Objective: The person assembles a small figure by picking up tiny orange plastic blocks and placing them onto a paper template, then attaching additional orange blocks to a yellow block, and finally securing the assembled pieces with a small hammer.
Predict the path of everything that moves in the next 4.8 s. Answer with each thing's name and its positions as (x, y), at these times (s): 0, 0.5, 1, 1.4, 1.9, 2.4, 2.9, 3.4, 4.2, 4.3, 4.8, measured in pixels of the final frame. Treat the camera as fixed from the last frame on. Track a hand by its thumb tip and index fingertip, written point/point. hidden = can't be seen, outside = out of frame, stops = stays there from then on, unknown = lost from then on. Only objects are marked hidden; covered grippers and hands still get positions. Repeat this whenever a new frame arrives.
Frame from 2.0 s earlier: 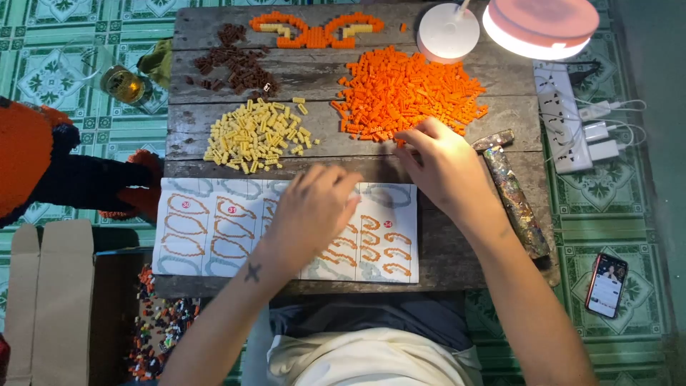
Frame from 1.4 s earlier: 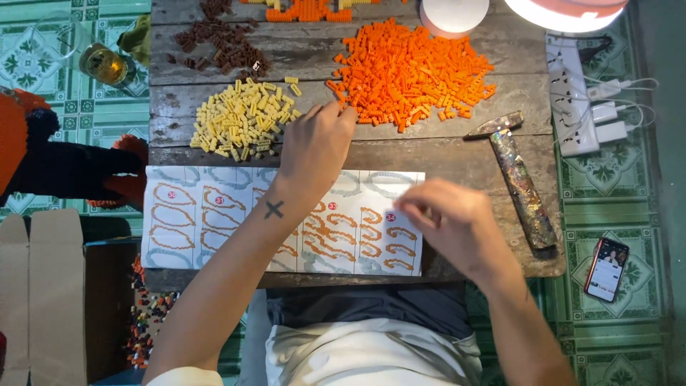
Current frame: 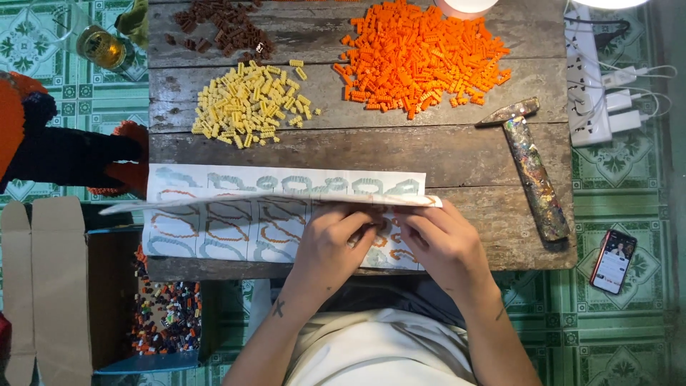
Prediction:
right hand: (406, 217)/(403, 222) (394, 223)/(392, 225) (394, 225)/(388, 223) (392, 226)/(387, 226) (388, 230)/(389, 232) (425, 118)/(419, 115) (414, 213)/(406, 205) (414, 216)/(409, 216) (397, 227)/(396, 229) stops

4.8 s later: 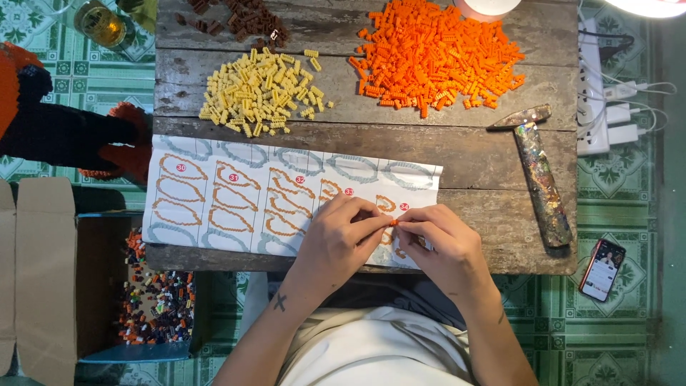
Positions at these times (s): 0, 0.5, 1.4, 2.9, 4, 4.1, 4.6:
tiny orange block: hidden hidden (419, 159) (404, 225) hidden hidden hidden
left hand: (385, 228)/(391, 220) (384, 232)/(391, 220) (380, 226)/(385, 219) (393, 228)/(396, 204) stops
right hand: (403, 223)/(400, 224) (399, 242)/(398, 231) (419, 170)/(417, 157) (410, 224)/(409, 217) (404, 223)/(399, 211) stops

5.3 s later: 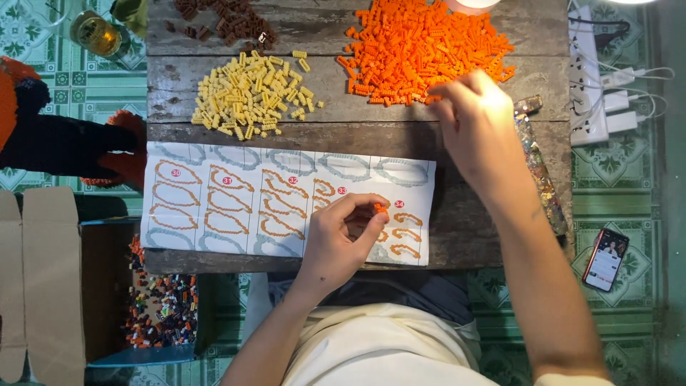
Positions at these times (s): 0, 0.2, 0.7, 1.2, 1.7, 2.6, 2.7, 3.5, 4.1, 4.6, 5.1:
small orange block assembly: (379, 208) (380, 205) (387, 205) (392, 205) (394, 206) (390, 202) (390, 205) (376, 214) (375, 218) stops
tiny orange block: hidden (427, 92) (414, 148) (402, 201) (400, 201) hidden hidden hidden hidden hidden hidden
tiny orange block: hidden hidden hidden hidden hidden hidden hidden hidden (414, 98) (408, 151) (402, 187)
left hand: (383, 220)/(384, 206) (384, 219)/(383, 201) (390, 215)/(392, 201) (392, 216)/(392, 200) (395, 218)/(392, 201) (394, 216)/(394, 186) (393, 216)/(398, 192) (382, 212)/(373, 201) (385, 220)/(376, 202) (385, 223)/(382, 205) (386, 226)/(383, 208)
right hand: (433, 108)/(429, 97) (430, 97)/(428, 88) (414, 182)/(406, 171) (406, 208)/(405, 195) (406, 209)/(404, 195) (399, 207)/(396, 194) (404, 203)/(399, 191) (408, 195)/(395, 188) (413, 107)/(417, 97) (420, 156)/(417, 155) (413, 191)/(406, 189)

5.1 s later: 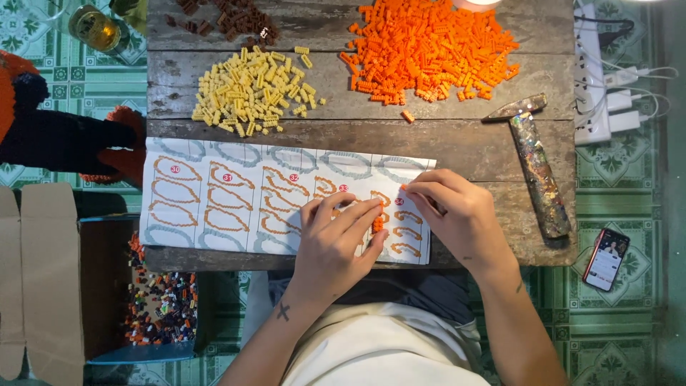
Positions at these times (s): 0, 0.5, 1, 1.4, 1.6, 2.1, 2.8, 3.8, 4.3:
paper instruction sheet: (287, 200) (287, 200) (287, 200) (302, 194) stops
small orange block assembly: (377, 223) (378, 222) (381, 228) (388, 227) (390, 227) (387, 228) (387, 226) (392, 216) (393, 216)
tiny orange block: (403, 188) (405, 191) (408, 194) (420, 190) (423, 189) (392, 208) (390, 205) hidden hidden
right hand: (415, 191)/(408, 190) (416, 192)/(410, 191) (420, 199)/(414, 199) (433, 195)/(428, 195) (433, 195)/(429, 194) (402, 212)/(401, 214) (403, 216)/(399, 213) (386, 91)/(387, 82) (388, 73)/(383, 69)

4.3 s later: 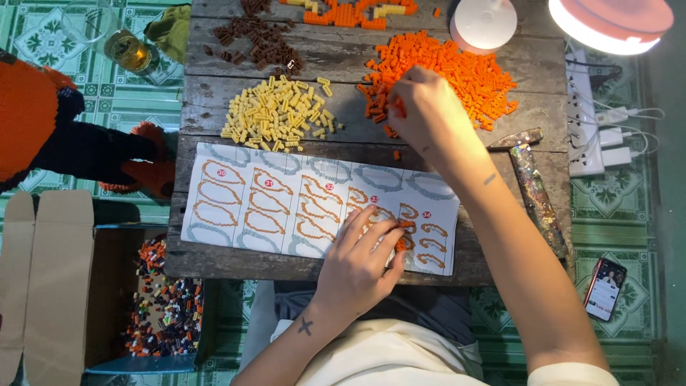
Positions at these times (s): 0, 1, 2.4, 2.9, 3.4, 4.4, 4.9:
right hand: (400, 105)/(396, 101) (393, 103)/(400, 105) (447, 199)/(454, 191) (449, 220)/(441, 219) (431, 236)/(426, 235) (416, 246)/(415, 250) (411, 254)/(415, 252)

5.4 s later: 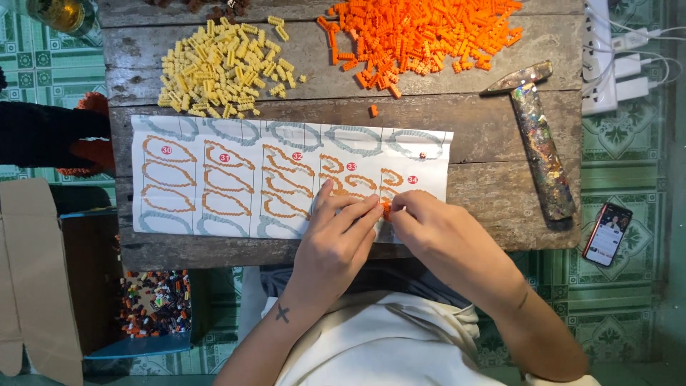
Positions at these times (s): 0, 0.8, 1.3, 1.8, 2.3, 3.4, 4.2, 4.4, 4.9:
small orange block assembly: (386, 209) (381, 217) (391, 223) (390, 225) (392, 225) (386, 235) stops
tiny orange block: hidden hidden hidden hidden hidden (389, 86) (408, 211) (401, 213) (400, 211)
left hand: (376, 218)/(385, 206) (384, 230)/(381, 214) (394, 240)/(389, 224) (398, 241)/(392, 220) (399, 241)/(393, 221) (396, 242)/(394, 213) (393, 241)/(397, 207) stops
right hand: (399, 225)/(400, 223) (435, 182)/(436, 176) (445, 190)/(438, 191) (429, 202)/(429, 206) (411, 208)/(413, 215) (397, 98)/(404, 91) (420, 213)/(416, 215) (413, 216)/(409, 219) (408, 215)/(408, 218)

